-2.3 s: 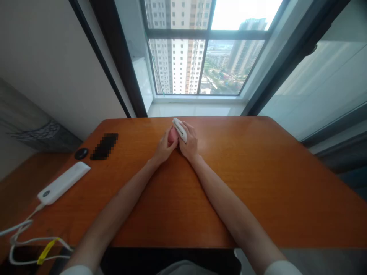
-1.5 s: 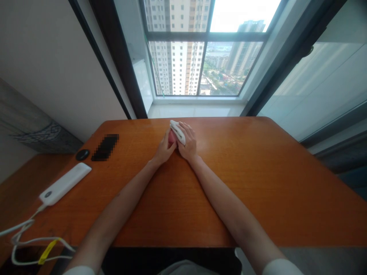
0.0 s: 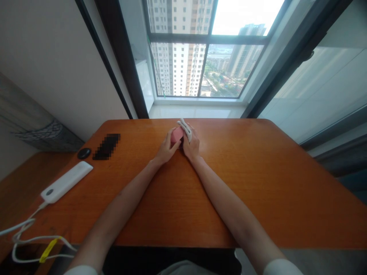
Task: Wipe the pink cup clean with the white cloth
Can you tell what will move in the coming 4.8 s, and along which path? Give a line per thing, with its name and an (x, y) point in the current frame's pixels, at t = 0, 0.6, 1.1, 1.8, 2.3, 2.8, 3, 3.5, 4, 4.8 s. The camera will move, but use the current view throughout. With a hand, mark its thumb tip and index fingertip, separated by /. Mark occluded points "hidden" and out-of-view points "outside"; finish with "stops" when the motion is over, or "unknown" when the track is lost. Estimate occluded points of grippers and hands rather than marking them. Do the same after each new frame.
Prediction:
white cloth: (186, 129) (179, 133) (182, 130) (177, 134) (177, 134) (183, 130) (183, 130) (181, 131) (189, 129) (174, 135)
right hand: (185, 133)/(183, 122) (177, 138)/(176, 126) (182, 134)/(179, 124) (175, 139)/(174, 127) (176, 138)/(174, 127) (182, 133)/(180, 124) (181, 136)/(179, 124) (179, 136)/(178, 125) (191, 128)/(184, 123) (172, 141)/(169, 129)

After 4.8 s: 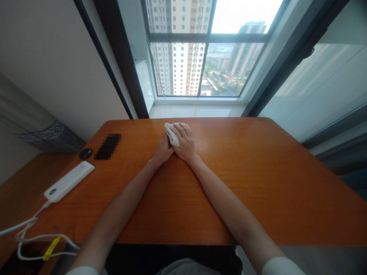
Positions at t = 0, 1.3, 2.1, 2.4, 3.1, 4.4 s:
white cloth: (174, 134) (174, 134) (178, 131) (178, 131) (184, 128) (173, 135)
right hand: (172, 141)/(169, 128) (173, 141)/(169, 129) (176, 136)/(174, 126) (177, 135)/(176, 125) (184, 130)/(181, 124) (170, 143)/(167, 130)

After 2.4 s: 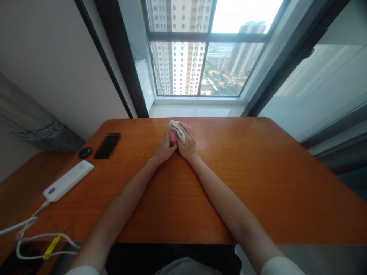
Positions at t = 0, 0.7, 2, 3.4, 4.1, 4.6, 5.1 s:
white cloth: (178, 131) (184, 127) (172, 134) (180, 130) (184, 128) stops
right hand: (177, 135)/(176, 125) (184, 130)/(181, 123) (170, 143)/(167, 129) (178, 134)/(178, 124) (184, 130)/(181, 123) (188, 126)/(183, 127) (185, 130)/(182, 123)

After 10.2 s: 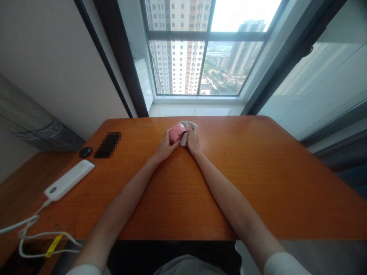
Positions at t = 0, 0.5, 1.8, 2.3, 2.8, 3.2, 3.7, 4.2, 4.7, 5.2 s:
white cloth: (188, 130) (170, 134) (184, 126) (188, 130) (171, 134) (170, 129) (173, 123) (187, 130) (188, 130) (181, 129)
right hand: (191, 126)/(182, 132) (166, 145)/(164, 129) (187, 124)/(181, 127) (191, 126)/(185, 130) (166, 145)/(163, 129) (167, 137)/(167, 123) (172, 125)/(171, 127) (188, 123)/(183, 129) (192, 125)/(186, 130) (183, 132)/(183, 121)

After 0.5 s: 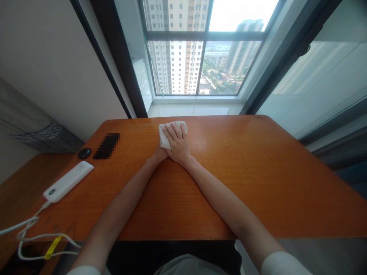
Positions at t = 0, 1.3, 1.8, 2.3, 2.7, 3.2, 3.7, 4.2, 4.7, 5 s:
white cloth: (169, 134) (183, 126) (187, 130) (169, 134) (168, 130) (172, 123) (185, 130) (187, 130) (179, 129) (180, 128)
right hand: (164, 145)/(162, 129) (185, 124)/(180, 127) (189, 126)/(184, 130) (164, 145)/(162, 129) (166, 138)/(166, 123) (171, 125)/(170, 127) (187, 124)/(182, 129) (191, 125)/(185, 130) (181, 132)/(181, 121) (180, 133)/(178, 122)

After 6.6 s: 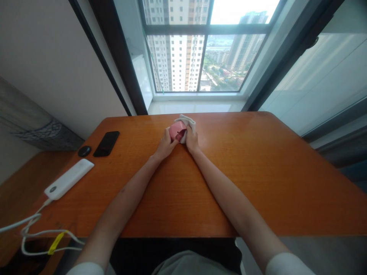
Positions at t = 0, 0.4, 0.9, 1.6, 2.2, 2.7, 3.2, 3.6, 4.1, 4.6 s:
white cloth: (187, 125) (188, 126) (179, 127) (184, 125) (173, 132) stops
right hand: (188, 124)/(182, 122) (188, 124)/(183, 122) (177, 132)/(177, 121) (182, 129)/(180, 120) (171, 137)/(169, 125) (169, 138)/(167, 126) (171, 136)/(169, 124) (169, 139)/(166, 125) stops

